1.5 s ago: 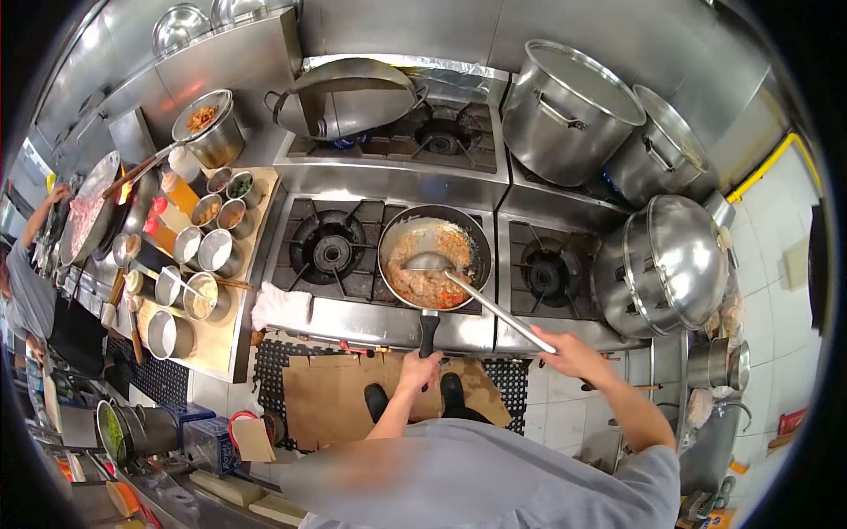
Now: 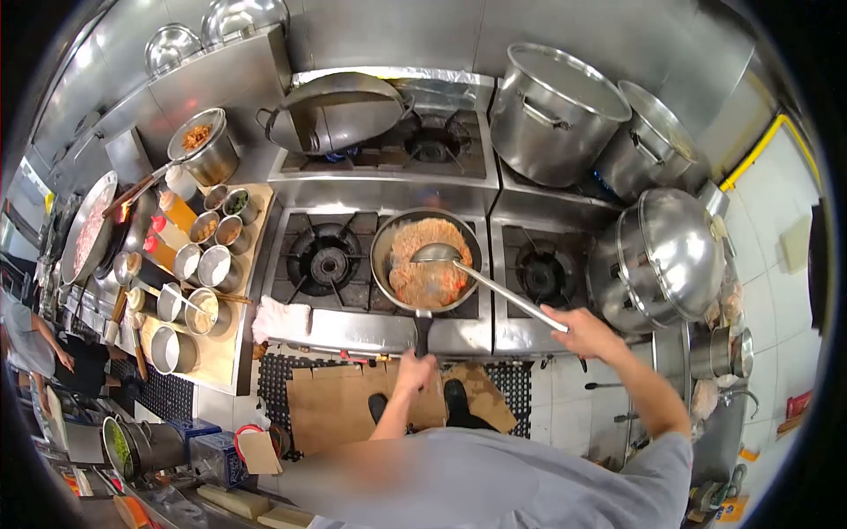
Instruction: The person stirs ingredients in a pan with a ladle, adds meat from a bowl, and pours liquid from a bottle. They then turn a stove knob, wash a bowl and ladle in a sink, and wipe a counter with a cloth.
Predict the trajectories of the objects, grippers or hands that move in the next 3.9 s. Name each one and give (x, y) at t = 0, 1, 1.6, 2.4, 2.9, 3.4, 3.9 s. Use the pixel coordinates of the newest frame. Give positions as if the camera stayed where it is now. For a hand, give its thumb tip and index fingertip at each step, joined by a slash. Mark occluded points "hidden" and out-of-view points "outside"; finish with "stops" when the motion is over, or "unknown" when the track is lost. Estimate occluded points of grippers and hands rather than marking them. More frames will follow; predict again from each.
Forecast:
long steel ladle: (492, 286) (465, 333) (459, 292) (473, 288) (459, 280) (472, 318) (477, 316)
left hand: (431, 357)/(429, 361) (439, 351)/(432, 357) (436, 352)/(430, 356) (429, 340)/(420, 345) stops
right hand: (557, 335)/(543, 307) (483, 394)/(484, 364) (507, 333)/(500, 303) (505, 355)/(507, 328) (493, 329)/(493, 302) (523, 367)/(517, 337) (507, 368)/(508, 340)

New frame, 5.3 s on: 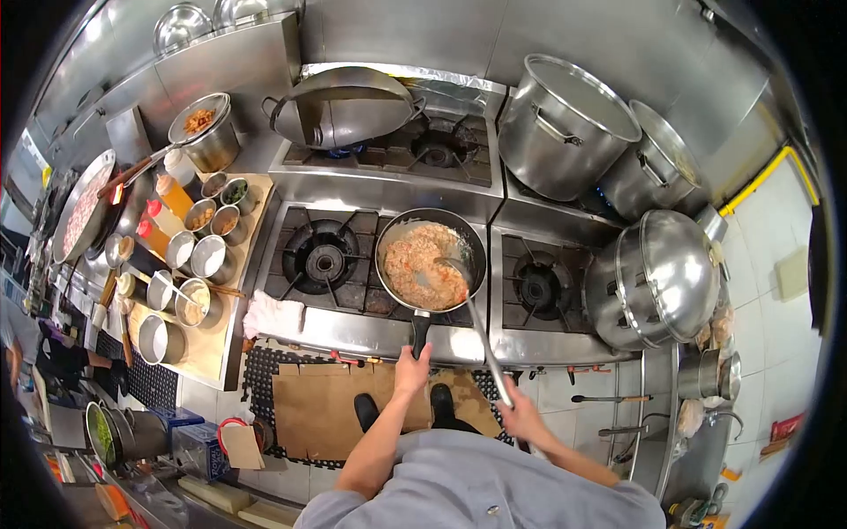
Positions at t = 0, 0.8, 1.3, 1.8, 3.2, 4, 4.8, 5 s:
long steel ladle: (482, 335) (487, 325) (487, 303) (472, 290) (487, 282) (474, 294) (486, 283) (465, 292)
right hand: (502, 400)/(507, 371) (545, 386)/(537, 353) (511, 368)/(514, 340) (502, 342)/(500, 315) (518, 340)/(518, 311) (512, 343)/(508, 312) (521, 342)/(517, 312) (517, 334)/(503, 308)

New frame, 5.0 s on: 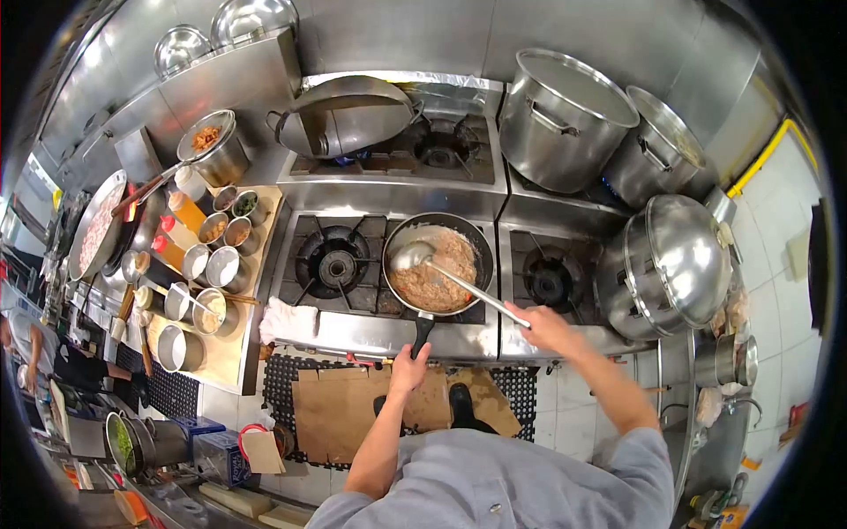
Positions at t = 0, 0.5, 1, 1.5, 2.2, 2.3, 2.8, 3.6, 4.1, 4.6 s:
long steel ladle: (471, 288) (497, 292) (491, 309) (488, 314) (492, 319) (493, 307) (487, 303) (487, 285) (493, 317) (468, 338)
right hand: (525, 327)/(509, 302) (534, 337)/(529, 308) (537, 362)/(532, 333) (523, 380)/(526, 351) (544, 373)/(538, 343) (536, 362)/(532, 333) (518, 360)/(520, 332) (530, 341)/(525, 310) (528, 381)/(532, 352) (496, 400)/(495, 369)

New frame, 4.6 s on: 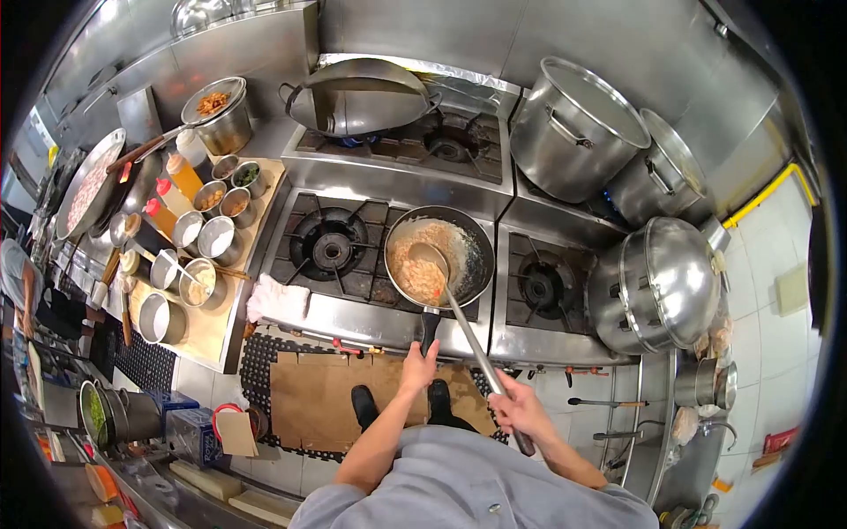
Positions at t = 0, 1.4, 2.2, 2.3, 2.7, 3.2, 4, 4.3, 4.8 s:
long steel ladle: (468, 333) (490, 289) (490, 292) (486, 311) (474, 286) (490, 306) (508, 300) (496, 281) (489, 326)
right hand: (492, 398)/(492, 367) (515, 343)/(516, 318) (510, 361)/(516, 333) (501, 372)/(509, 344) (503, 345)/(503, 318) (519, 368)/(521, 339) (532, 380)/(537, 351) (515, 343)/(518, 315) (531, 384)/(528, 355)

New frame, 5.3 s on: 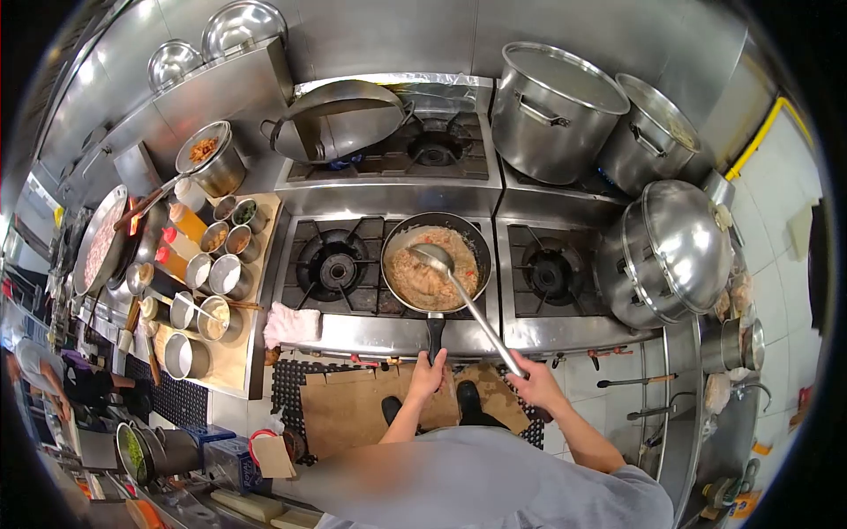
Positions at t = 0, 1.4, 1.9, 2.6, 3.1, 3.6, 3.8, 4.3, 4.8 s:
long steel ladle: (475, 311) (482, 318) (480, 307) (483, 304) (490, 306) (499, 297) (503, 297) (493, 292) (476, 293)
left hand: (445, 348)/(436, 359) (442, 347)/(436, 359) (438, 348)/(432, 357) (438, 346)/(433, 356) (439, 346)/(433, 356) (442, 354)/(438, 372) (445, 353)/(440, 366) (454, 348)/(451, 361) (320, 479)/(322, 487)
right hand: (509, 373)/(513, 345) (525, 372)/(520, 344) (534, 362)/(527, 331) (515, 361)/(516, 336) (551, 353)/(535, 324) (537, 355)/(535, 326) (540, 359)/(540, 331) (517, 352)/(513, 328) (465, 352)/(466, 338)

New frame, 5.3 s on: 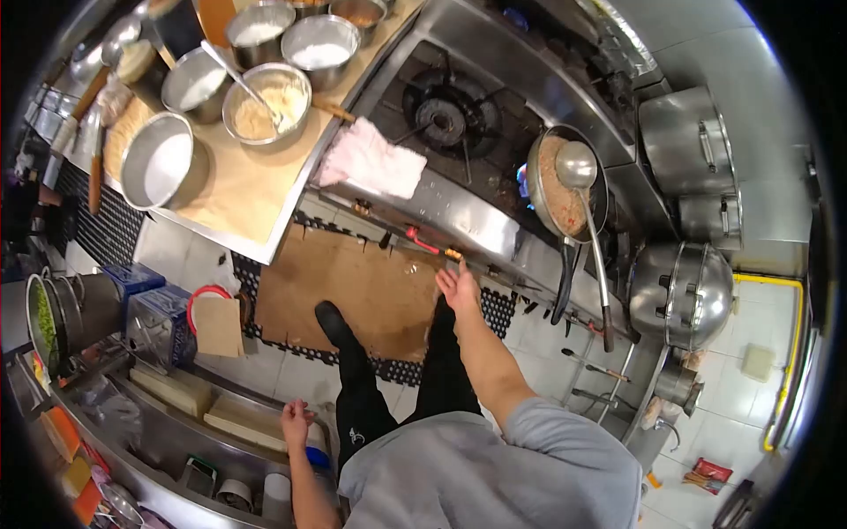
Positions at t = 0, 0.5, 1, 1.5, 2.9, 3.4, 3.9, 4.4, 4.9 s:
long steel ladle: (593, 235) (593, 235) (593, 235) (593, 235) (600, 228) (596, 245) (600, 256) (612, 262) (615, 269)
pale squeeze bottle with red cap: outside outside outside outside hidden hidden (484, 204) (479, 206) (578, 190)
left hand: (296, 400)/(301, 404) (291, 411)/(297, 416) (294, 413)/(299, 417) (294, 333)/(297, 340) unknown
right hand: (461, 260)/(456, 264) (464, 254)/(457, 253) (462, 264)/(450, 268) (423, 360)/(424, 356) (610, 296)/(605, 293) (598, 340)/(613, 314) (602, 346)/(613, 321) (616, 349)/(621, 322) (642, 350)/(633, 323)

